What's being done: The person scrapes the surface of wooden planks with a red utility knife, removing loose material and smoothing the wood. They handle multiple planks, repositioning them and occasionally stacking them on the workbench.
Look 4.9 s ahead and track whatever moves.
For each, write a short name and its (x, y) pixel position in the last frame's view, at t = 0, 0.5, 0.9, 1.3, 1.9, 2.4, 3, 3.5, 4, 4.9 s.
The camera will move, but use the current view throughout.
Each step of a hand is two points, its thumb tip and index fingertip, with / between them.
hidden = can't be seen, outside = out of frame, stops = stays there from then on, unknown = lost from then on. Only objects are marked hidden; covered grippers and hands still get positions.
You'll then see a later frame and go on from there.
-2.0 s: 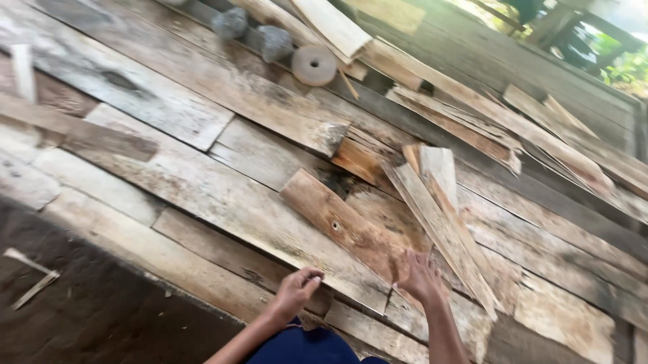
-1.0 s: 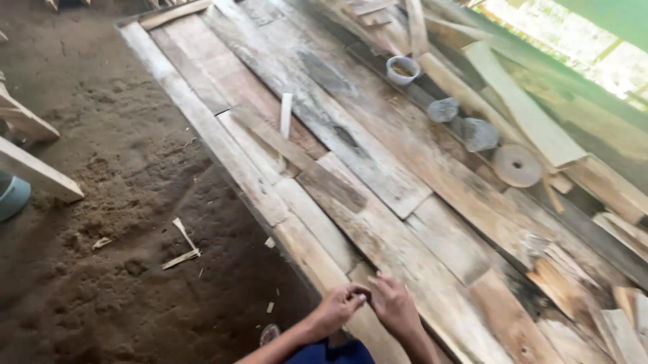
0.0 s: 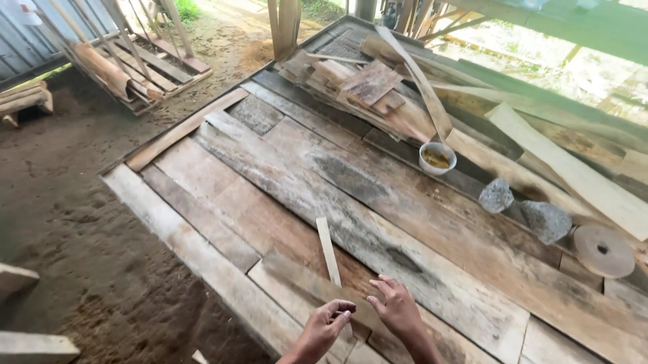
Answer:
long mold-speckled veneer sheet: hidden hidden hidden hidden hidden hidden hidden hidden (357, 66) (170, 198)
left hand: (351, 313)/(357, 308) (348, 219)/(355, 219) (322, 175)/(328, 173) (350, 136)/(355, 131) (360, 131)/(361, 124) (359, 131)/(361, 122) (358, 133)/(360, 123) (356, 130)/(360, 122) (351, 117)/(354, 109) (265, 225)/(266, 215)
right hand: (370, 299)/(372, 282) (359, 211)/(363, 201) (363, 147)/(367, 134) (370, 127)/(369, 122) (362, 121)/(373, 106) (364, 110)/(369, 105) (365, 100)/(366, 102) (367, 88)/(368, 90) (376, 60)/(375, 56) (407, 250)/(405, 247)

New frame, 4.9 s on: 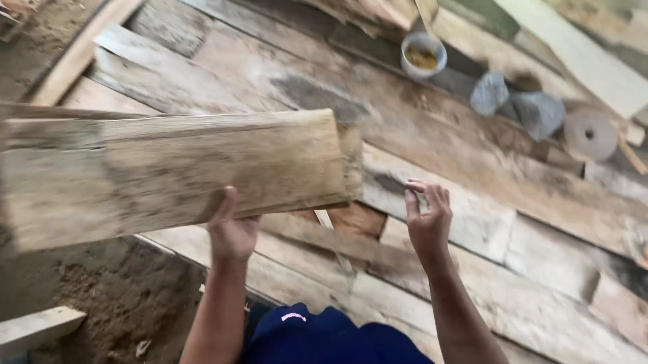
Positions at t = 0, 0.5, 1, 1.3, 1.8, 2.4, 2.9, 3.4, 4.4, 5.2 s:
short tan rectangular veneer sheet: (223, 167) (363, 326) outside outside outside outside outside outside outside outside
long mold-speckled veneer sheet: (91, 192) (165, 292) outside outside (598, 356) (598, 330) (577, 321) (603, 346) stops
brown veneer sheet with a dark hole: (111, 114) (392, 233) (359, 309) (447, 310) (631, 309) (612, 310) (592, 307) (616, 331) stops
left hand: (234, 192)/(231, 177) (297, 302)/(291, 272) outside outside outside outside outside outside outside outside
right hand: (408, 191)/(406, 188) (460, 305)/(458, 300) outside outside outside outside outside outside outside outside

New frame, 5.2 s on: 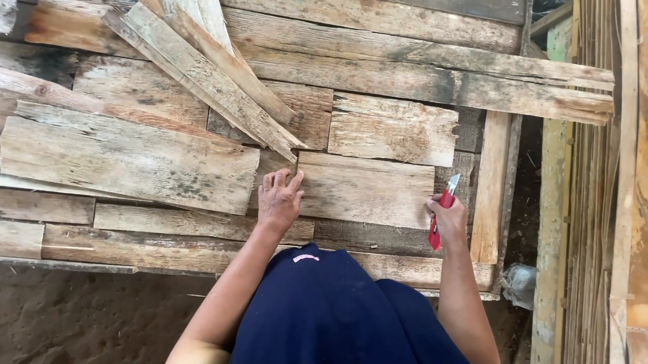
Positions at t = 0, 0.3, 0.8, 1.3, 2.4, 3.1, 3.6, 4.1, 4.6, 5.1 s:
red utility knife: (442, 212) (441, 213) (442, 217) (304, 202) (312, 212) (465, 237) (496, 237) (523, 219) (490, 223) (456, 146)
short tan rectangular veneer sheet: (366, 190) (366, 193) (364, 195) (373, 172) stops
long mold-speckled veneer sheet: (130, 160) (130, 160) (130, 160) (154, 157) (166, 81) (457, 180) (468, 186) (404, 108) (443, 180) (387, 61)
left hand: (300, 195)/(301, 176) (300, 195)/(301, 176) (300, 196)/(301, 177) (224, 200)/(223, 192) (119, 156)/(100, 131) (356, 180)/(368, 157) (352, 189)/(348, 160) (310, 165)/(305, 153) (337, 186)/(333, 173) (276, 128)/(276, 128)
right hand: (430, 205)/(435, 201) (428, 205)/(434, 199) (431, 203)/(438, 196) (287, 194)/(294, 186) (300, 198)/(304, 185) (459, 216)/(464, 217) (496, 213)/(500, 221) (516, 194)/(516, 188) (478, 201)/(486, 207) (439, 151)/(453, 146)

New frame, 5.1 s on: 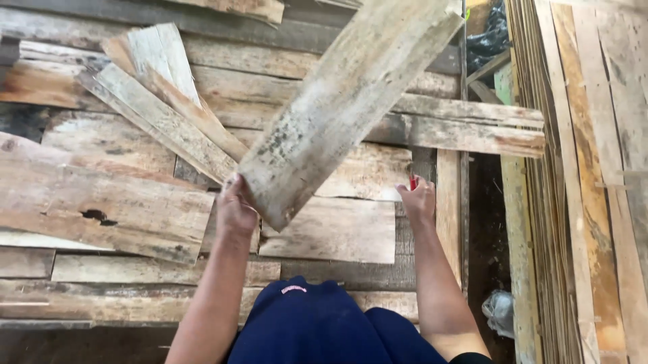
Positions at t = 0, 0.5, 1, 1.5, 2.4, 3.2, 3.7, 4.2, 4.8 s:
red utility knife: (413, 182) (411, 155) (477, 189) (435, 229) (421, 212) (426, 217) (435, 231) (466, 229) (472, 188)
long mold-speckled veneer sheet: (349, 106) (345, 97) (289, 80) (407, 105) (395, 173) (386, 171) (383, 170) stops
short cream veneer piece with ragged edge: (362, 172) (358, 166) (384, 165) (334, 229) stops
left hand: (240, 173)/(239, 173) (242, 168)/(241, 168) (206, 161)/(207, 161) (252, 135)/(250, 139) (296, 170)/(297, 152) (301, 176)/(300, 155) (303, 176)/(301, 155) (401, 191)/(398, 168) (444, 155)/(438, 131)
right hand: (398, 187)/(411, 182) (394, 173)/(409, 153) (457, 180)/(461, 178) (418, 212)/(423, 201) (420, 192)/(424, 198) (423, 198)/(427, 206) (443, 212)/(440, 213) (465, 214)/(468, 215) (470, 177)/(470, 175)

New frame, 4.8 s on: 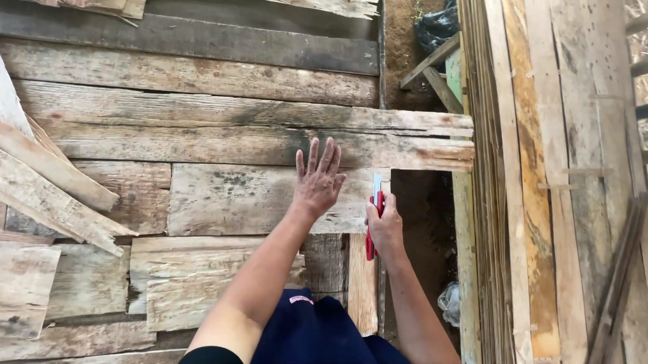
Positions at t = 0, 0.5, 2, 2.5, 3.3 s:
red utility knife: (375, 217) (370, 155) (356, 153) (355, 162) (354, 191)
left hand: (345, 178)/(339, 149) (348, 138)/(343, 113) stops
right hand: (371, 206)/(374, 200) (366, 142)/(375, 131) (353, 141)/(359, 122) (352, 150)/(359, 131) (351, 183)/(359, 162)

